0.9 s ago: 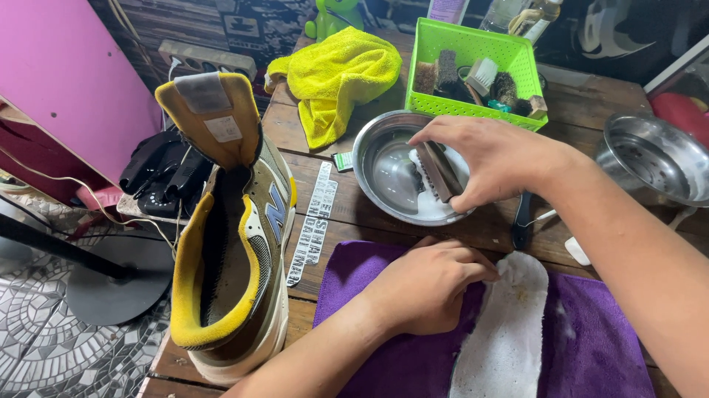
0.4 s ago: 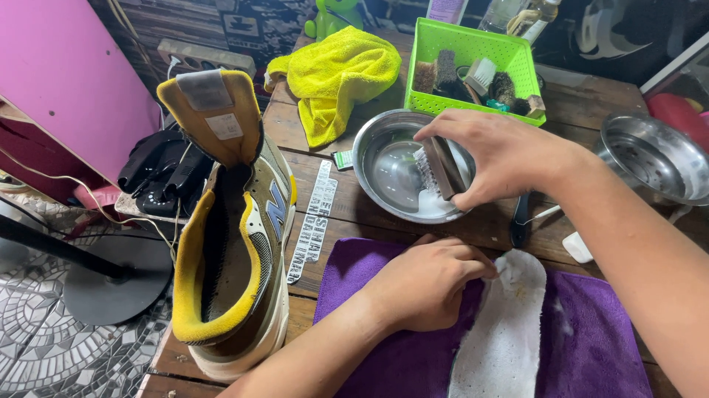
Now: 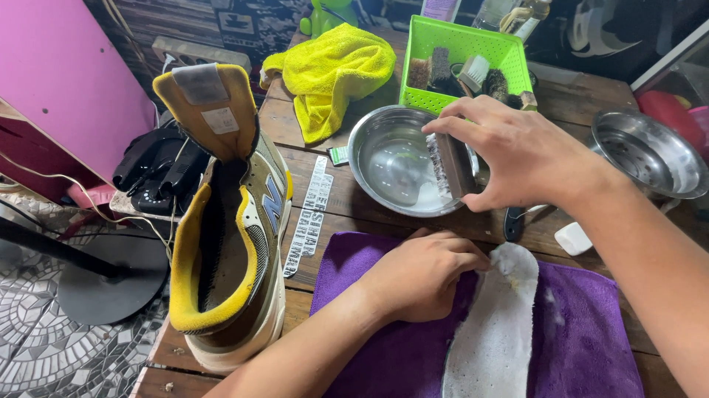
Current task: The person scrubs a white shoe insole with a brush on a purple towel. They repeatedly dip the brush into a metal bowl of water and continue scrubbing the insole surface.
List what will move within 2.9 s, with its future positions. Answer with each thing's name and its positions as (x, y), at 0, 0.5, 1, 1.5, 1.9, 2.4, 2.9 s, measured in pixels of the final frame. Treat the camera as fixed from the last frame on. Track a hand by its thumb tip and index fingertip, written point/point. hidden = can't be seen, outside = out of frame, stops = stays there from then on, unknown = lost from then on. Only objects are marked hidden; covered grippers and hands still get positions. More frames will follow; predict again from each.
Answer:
wooden scrub brush: (450, 165) (463, 177) (466, 181) (469, 188) (475, 196) (489, 213) (537, 249)
right hand: (471, 204)/(428, 132) (483, 212)/(437, 142) (489, 215)/(440, 146) (495, 223)/(441, 155) (502, 225)/(444, 167) (518, 247)/(455, 182) (567, 300)/(521, 206)

